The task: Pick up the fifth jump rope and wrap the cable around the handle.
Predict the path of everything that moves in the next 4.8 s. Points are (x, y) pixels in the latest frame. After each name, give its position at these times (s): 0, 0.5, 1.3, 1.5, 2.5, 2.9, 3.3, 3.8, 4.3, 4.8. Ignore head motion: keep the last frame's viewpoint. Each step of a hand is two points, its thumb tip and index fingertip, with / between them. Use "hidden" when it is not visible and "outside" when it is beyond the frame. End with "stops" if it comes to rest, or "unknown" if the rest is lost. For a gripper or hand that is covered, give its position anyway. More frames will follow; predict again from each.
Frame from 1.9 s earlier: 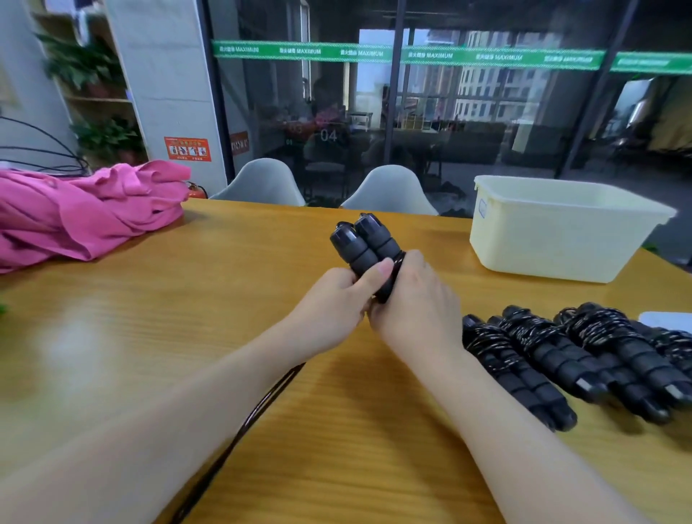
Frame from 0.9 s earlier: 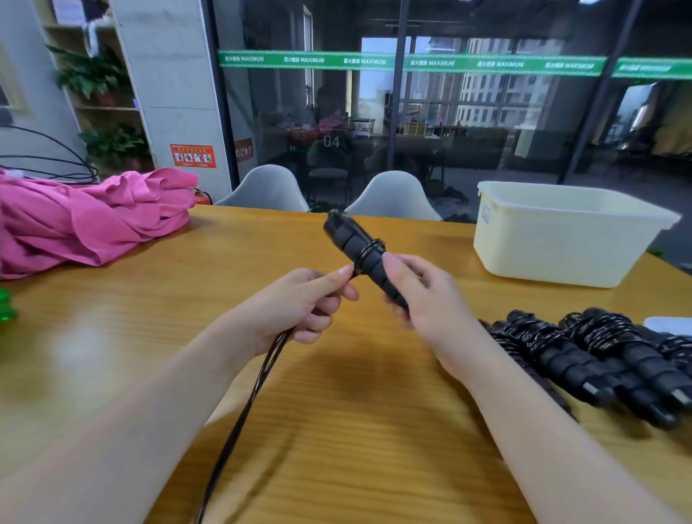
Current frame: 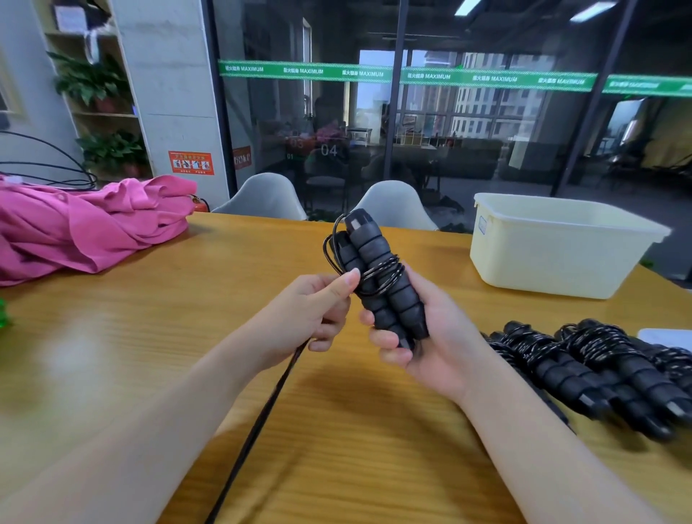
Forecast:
black jump rope: (382, 283) (367, 283) (377, 279) (368, 286) (378, 273) (361, 278) (378, 282) (363, 280) (375, 270) (378, 304)
left hand: (359, 272)/(353, 310) (368, 280)/(375, 303) (357, 284)/(366, 300) (359, 268)/(373, 304) (355, 267)/(368, 297) (355, 265)/(354, 292) (359, 272)/(355, 301) (352, 261)/(346, 291) (348, 260)/(366, 288) (355, 277)/(341, 306)
right hand: (395, 262)/(352, 288) (365, 288)/(388, 264) (390, 264)/(374, 255) (369, 290)/(380, 256) (384, 271)/(383, 244) (357, 293)/(378, 251) (365, 302)/(370, 299) (371, 285)/(365, 287) (391, 274)/(393, 261) (375, 285)/(345, 309)

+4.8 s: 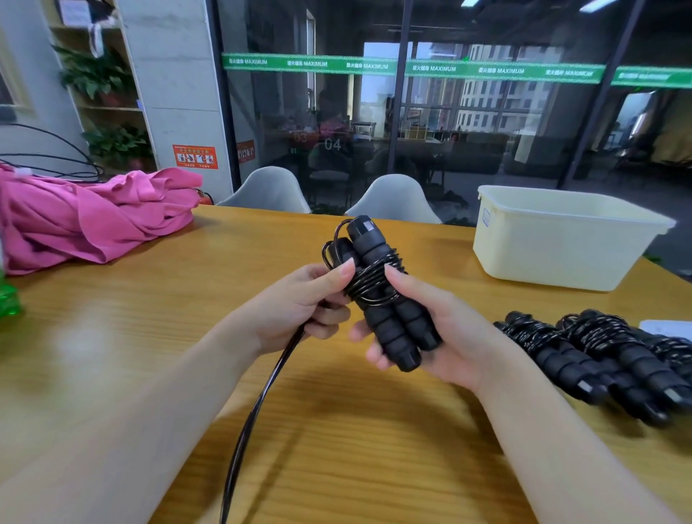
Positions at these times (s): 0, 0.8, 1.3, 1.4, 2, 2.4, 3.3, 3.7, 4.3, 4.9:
black jump rope: (381, 291) (376, 280) (358, 278) (356, 278) (357, 275) (366, 274) (390, 283) (387, 273) (376, 282) (376, 278)
left hand: (358, 265)/(344, 293) (368, 262)/(351, 296) (351, 242)/(340, 280) (348, 244)/(334, 282) (347, 244)/(339, 274) (348, 246)/(354, 272) (355, 255)/(336, 285) (363, 261)/(363, 299) (347, 249)/(334, 279) (358, 247)/(365, 297)
right hand: (378, 272)/(348, 296) (352, 305)/(387, 242) (358, 298)/(361, 293) (356, 301)/(363, 293) (357, 302)/(368, 276) (369, 282)/(354, 287) (402, 247)/(349, 283) (390, 252)/(381, 236) (378, 274)/(382, 257) (375, 299)/(373, 243)

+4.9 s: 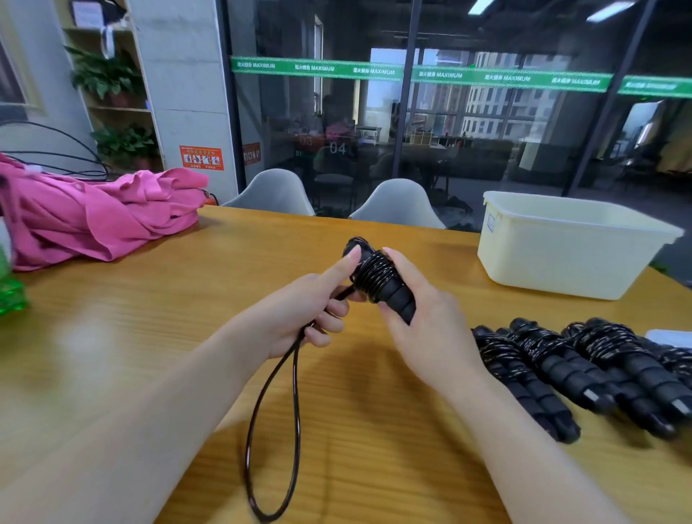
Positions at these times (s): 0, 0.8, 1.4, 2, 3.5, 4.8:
black jump rope: (382, 281) (377, 289) (374, 273) (363, 277) (394, 276) (422, 275)
left hand: (365, 249)/(370, 300) (356, 251)/(353, 289) (368, 262)/(358, 294) (367, 253)/(362, 288) (370, 262)/(362, 292) (366, 271)/(364, 297)
right hand: (380, 302)/(379, 246) (362, 309)/(369, 293) (361, 303)/(383, 268) (367, 292)/(379, 246) (370, 293)/(387, 256) (410, 260)/(416, 260)

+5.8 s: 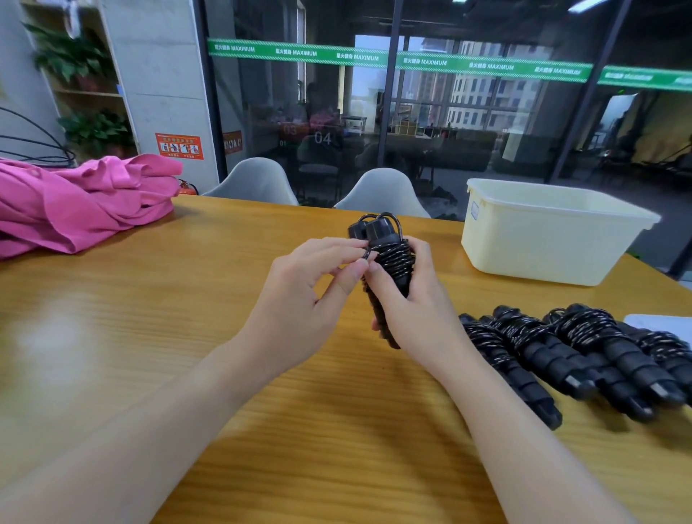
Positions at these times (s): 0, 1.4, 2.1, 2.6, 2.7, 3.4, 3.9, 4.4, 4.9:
black jump rope: (389, 272) (377, 289) (374, 289) (372, 293) (372, 294) (374, 294) (367, 299) (372, 299) (378, 295)
left hand: (359, 264)/(372, 256) (348, 277)/(348, 269) (343, 261)/(327, 264) (345, 272)/(339, 263) (344, 278)/(342, 274) (343, 277)/(347, 278) (343, 274)/(343, 294) (347, 280)/(339, 291) (351, 272)/(347, 292)
right hand: (366, 259)/(384, 242) (361, 276)/(363, 256) (358, 260)/(359, 261) (358, 272)/(360, 267) (356, 276)/(361, 271) (353, 279)/(365, 277) (353, 283)/(363, 280) (357, 276)/(359, 278) (361, 276)/(368, 280)

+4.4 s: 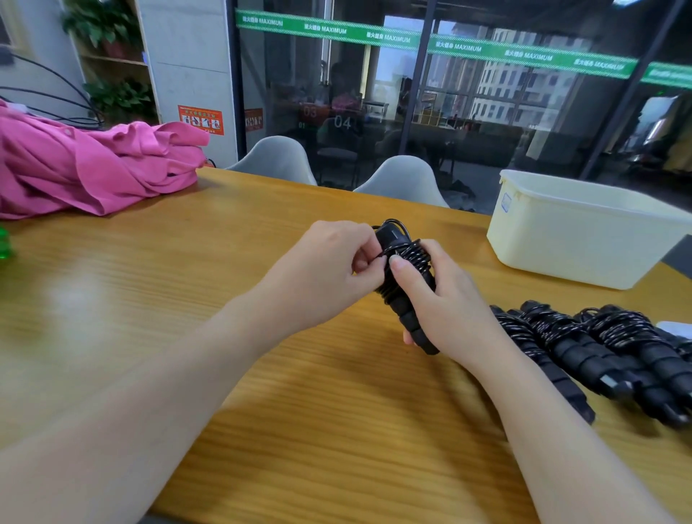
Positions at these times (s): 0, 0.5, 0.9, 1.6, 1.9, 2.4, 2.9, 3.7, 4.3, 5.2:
left hand: (381, 260)/(372, 271) (386, 252)/(381, 272) (382, 262)/(368, 284) (379, 267)/(378, 286) (391, 258)/(385, 277) (382, 255)/(377, 266) (387, 260)/(381, 281) (392, 256)/(389, 269) (399, 247)/(395, 260) (379, 223)/(380, 244)
right hand: (392, 256)/(394, 259) (398, 256)/(403, 261) (389, 266)/(395, 259) (391, 271)/(397, 260) (402, 261)/(399, 255) (396, 256)/(398, 253) (394, 263)/(396, 259) (415, 247)/(402, 276) (410, 245)/(401, 272) (395, 250)/(387, 286)

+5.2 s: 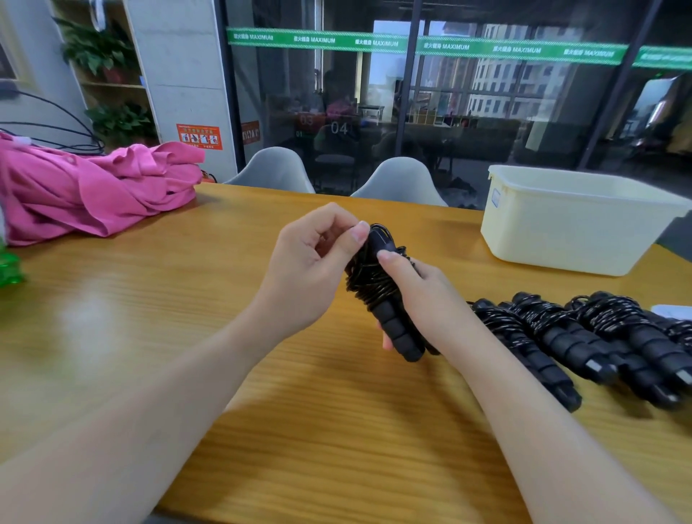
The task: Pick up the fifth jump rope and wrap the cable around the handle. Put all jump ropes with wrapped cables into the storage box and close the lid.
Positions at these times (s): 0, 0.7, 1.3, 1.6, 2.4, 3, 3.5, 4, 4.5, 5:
black jump rope: (386, 290) (390, 281) (420, 338) (430, 355) (446, 357) (446, 357) (439, 346) (502, 193) (561, 120) (539, 170)
black jump rope: (522, 351) (522, 351) (522, 351) (522, 351) (522, 351) (522, 351) (497, 334) (572, 167) (634, 114) (579, 174)
left hand: (360, 227)/(363, 246) (364, 252)/(355, 247) (432, 333)/(399, 331) (434, 335)/(393, 357) (455, 323)/(428, 286) (469, 327)/(397, 315) (458, 331)/(412, 323) (522, 174)/(484, 196) (579, 108)/(548, 128) (545, 168)/(532, 170)
right hand: (380, 251)/(375, 287) (394, 241)/(388, 263) (426, 298)/(429, 308) (455, 347)/(461, 307) (479, 326)/(474, 281) (480, 345)/(485, 298) (484, 356)/(487, 304) (549, 191)/(565, 160) (608, 129)/(625, 117) (561, 187)/(574, 176)

